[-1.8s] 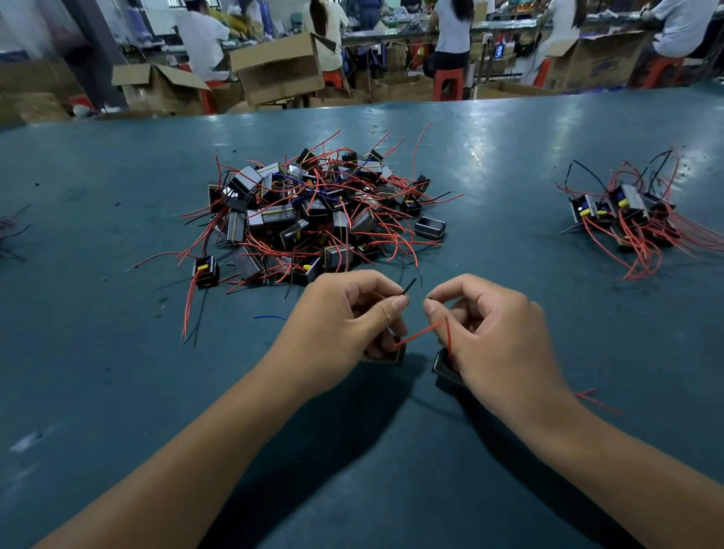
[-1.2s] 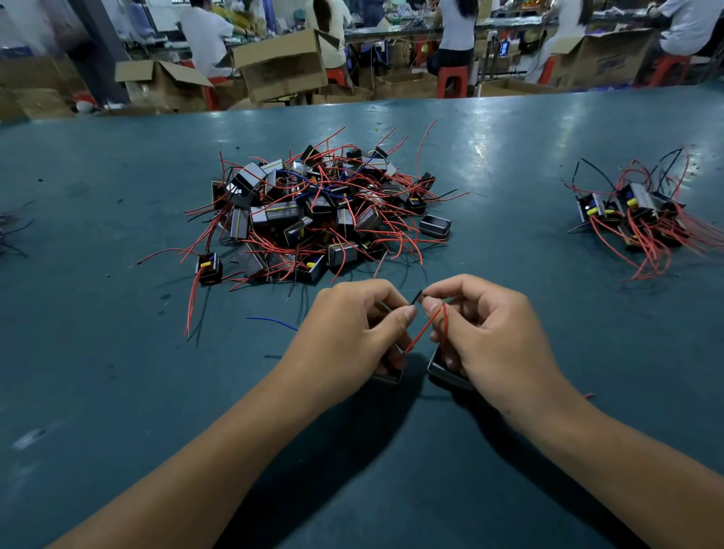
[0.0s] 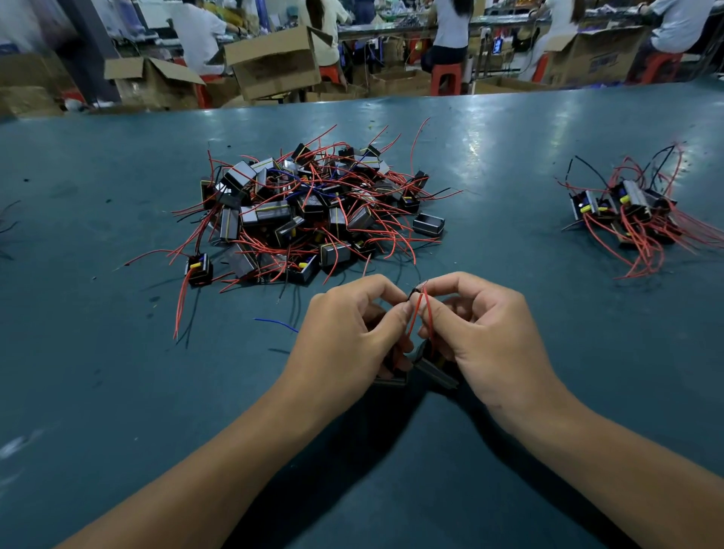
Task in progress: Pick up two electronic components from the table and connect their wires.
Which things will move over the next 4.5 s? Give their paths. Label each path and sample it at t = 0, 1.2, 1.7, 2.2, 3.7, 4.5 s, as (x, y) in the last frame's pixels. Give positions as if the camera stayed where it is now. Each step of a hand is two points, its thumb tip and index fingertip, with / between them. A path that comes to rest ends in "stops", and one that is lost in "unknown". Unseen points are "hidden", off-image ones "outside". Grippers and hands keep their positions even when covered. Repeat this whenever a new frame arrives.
black component with red wires: (437, 367) (427, 345) (432, 356) (431, 360) (446, 364) (455, 351)
left hand: (410, 304)/(412, 317) (403, 287)/(389, 311) (394, 309)/(402, 295) (396, 306)/(391, 304) (400, 301)/(399, 302) (401, 312)/(390, 344)
right hand: (414, 293)/(414, 292) (407, 310)/(407, 320) (407, 318)/(407, 320) (406, 324)/(406, 330) (411, 324)/(414, 328) (408, 331)/(411, 342)

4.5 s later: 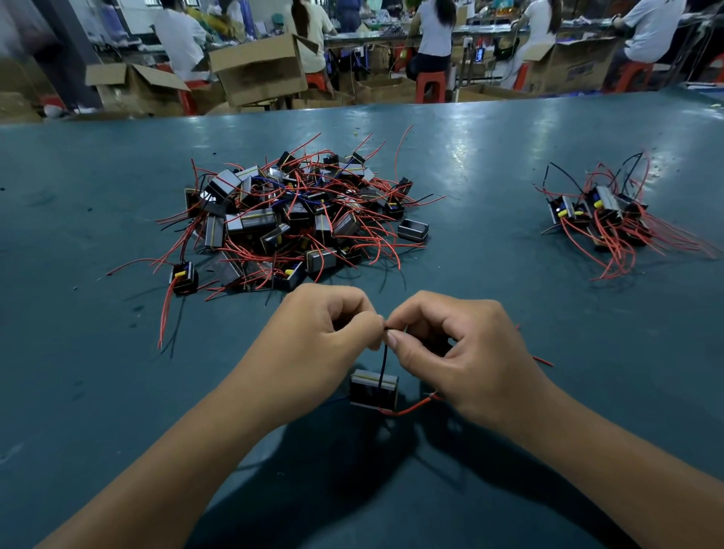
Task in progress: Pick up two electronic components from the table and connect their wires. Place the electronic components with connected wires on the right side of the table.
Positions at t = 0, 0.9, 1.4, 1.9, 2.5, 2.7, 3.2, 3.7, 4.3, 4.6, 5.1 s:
black component with blue wire: (373, 389) (372, 389) (373, 383) (374, 384) (383, 396) (371, 397) (364, 395) (387, 382) (419, 390) (486, 291) (521, 190)
black component with red wires: (436, 353) (430, 377) (428, 361) (424, 363) (431, 361) (424, 362) (444, 339) (411, 345) (419, 357) (497, 284) (568, 194)
left hand: (383, 316)/(373, 348) (389, 316)/(378, 325) (396, 329)/(398, 323) (397, 334)/(395, 340) (396, 398)/(386, 374) (382, 394)/(373, 378) (374, 404)/(349, 394) (394, 346)/(365, 373) (364, 308)/(366, 331) (334, 279)/(337, 304) (362, 300)/(360, 323)
right hand: (391, 335)/(393, 345) (392, 331)/(397, 337) (400, 317)/(405, 328) (397, 318)/(402, 328) (420, 321)/(403, 318) (428, 348)/(407, 338) (436, 357)/(447, 325) (387, 351)/(408, 343) (391, 414)/(411, 358) (464, 312)/(489, 299) (453, 193)/(463, 179)

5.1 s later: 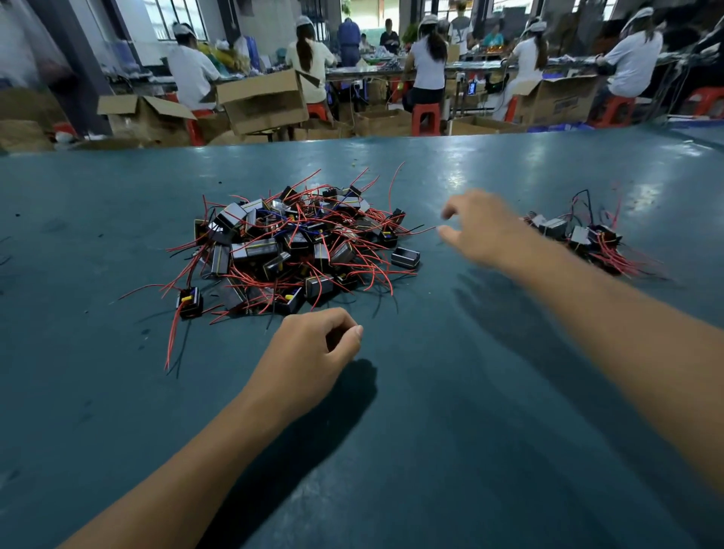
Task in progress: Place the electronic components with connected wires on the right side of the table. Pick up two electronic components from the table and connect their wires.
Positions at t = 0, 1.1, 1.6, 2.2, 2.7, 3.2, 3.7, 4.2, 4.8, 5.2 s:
black component with red wires: hidden hidden hidden hidden (370, 264) (372, 270) (435, 146) (414, 326) (422, 351) (411, 384)
left hand: (357, 326)/(355, 347) (354, 323)/(345, 336) (356, 323)/(346, 336) (343, 315)/(341, 322) (349, 321)/(348, 319) (345, 319)/(344, 321) (342, 314)/(343, 321) (395, 350)/(382, 307) (412, 374)/(400, 344) (404, 396)/(393, 373)
right hand: (441, 226)/(451, 214) (341, 270)/(343, 239) (336, 272)/(361, 251) (350, 213)/(379, 241) (374, 240)/(389, 245) (359, 280)/(371, 249) (425, 147)/(424, 156) (405, 352)/(414, 317) (428, 372)/(422, 337) (414, 398)/(415, 371)

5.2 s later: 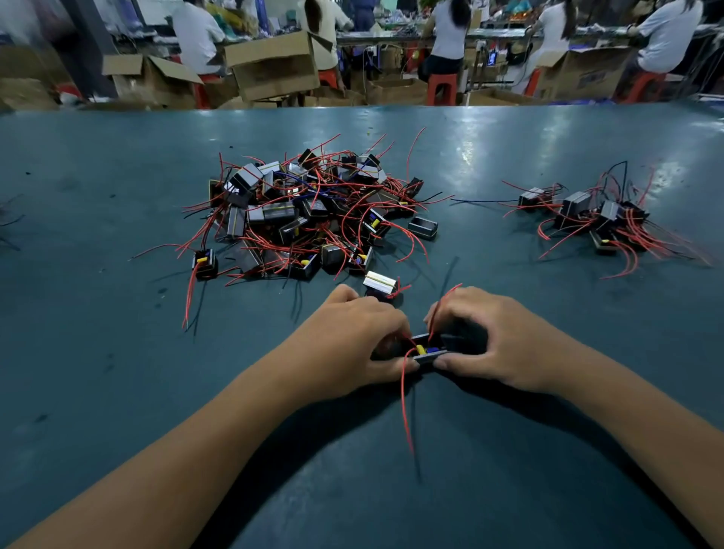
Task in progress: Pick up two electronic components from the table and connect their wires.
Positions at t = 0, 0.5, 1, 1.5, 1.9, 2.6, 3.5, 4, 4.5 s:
black component with red wires: (429, 350) (426, 349) (449, 340) (438, 339) (470, 339) (466, 342) (475, 345) stops
black component with red wires: (380, 285) (380, 285) (380, 285) (380, 285) (382, 286) (360, 279) (380, 314) (373, 332) (378, 333)
left hand: (422, 360)/(411, 338) (344, 261)/(354, 259) (352, 322)/(384, 310) (369, 334)/(378, 329) (358, 294)/(369, 283) (365, 286)/(361, 266) (390, 334)/(372, 309) (405, 352)/(383, 315) (411, 349)/(380, 319)
right hand: (432, 363)/(434, 337) (434, 364)/(438, 336) (458, 355)/(458, 331) (405, 344)/(386, 320) (437, 328)/(430, 323) (441, 305)/(437, 305) (467, 348)/(465, 359) (472, 325)/(478, 330) (483, 347)/(477, 328)

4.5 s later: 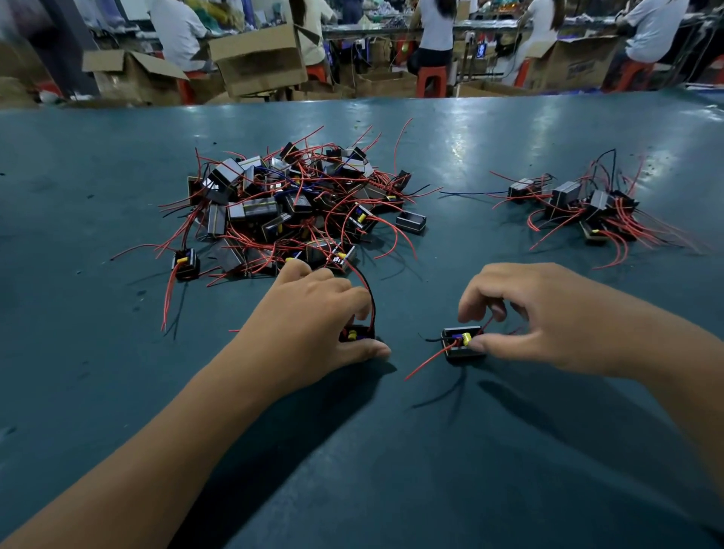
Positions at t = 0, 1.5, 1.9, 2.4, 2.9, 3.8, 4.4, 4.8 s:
left hand: (396, 349)/(365, 317) (438, 345)/(430, 346) (435, 351)/(428, 352) (436, 362)/(427, 362) (396, 327)/(392, 333) (280, 249)/(293, 241) (376, 305)/(368, 259) (377, 327)/(381, 321)
right hand: (470, 345)/(465, 325) (459, 341)/(450, 339) (456, 342)/(446, 340) (461, 330)/(465, 331) (469, 352)/(462, 352) (421, 347)/(420, 327) (439, 328)/(441, 327) (444, 310)/(448, 311)

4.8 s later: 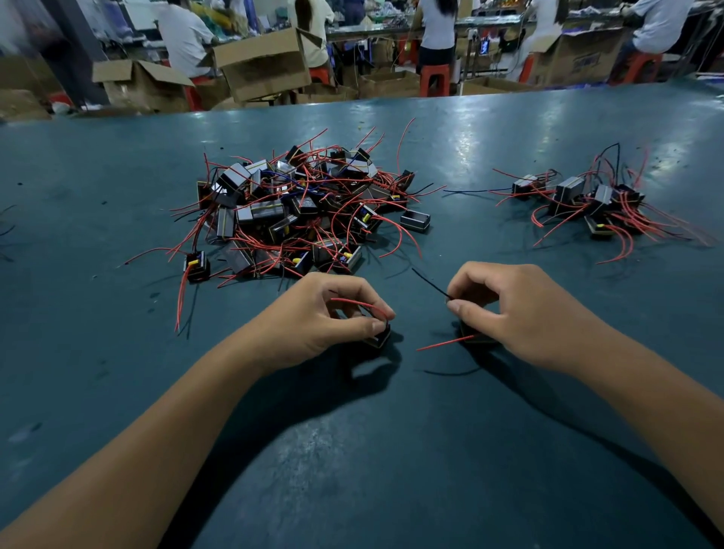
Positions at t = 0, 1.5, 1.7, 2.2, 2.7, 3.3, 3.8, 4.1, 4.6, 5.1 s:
black component with red wires: (475, 331) (474, 327) (474, 327) (474, 327) (474, 327) (489, 329) (490, 343) (483, 348) stops
black component with red wires: (376, 333) (393, 330) (391, 328) (390, 327) (397, 332) (400, 327) (385, 341) (385, 337) stops
left hand: (384, 323)/(388, 317) (376, 361)/(402, 356) (375, 360)/(401, 353) (365, 350)/(394, 346) (396, 367)/(410, 353) (392, 348)/(414, 329) (395, 354)/(405, 342) (388, 346)/(398, 327) (386, 329)/(399, 323) (372, 277)/(389, 276)
right hand: (449, 306)/(454, 307) (434, 326)/(421, 325) (433, 325)/(422, 324) (453, 316)/(411, 312) (504, 248)/(470, 234) (477, 345)/(474, 319) (503, 357)/(477, 327) (481, 357)/(489, 344) (493, 370)/(474, 362) (468, 370)/(450, 361)

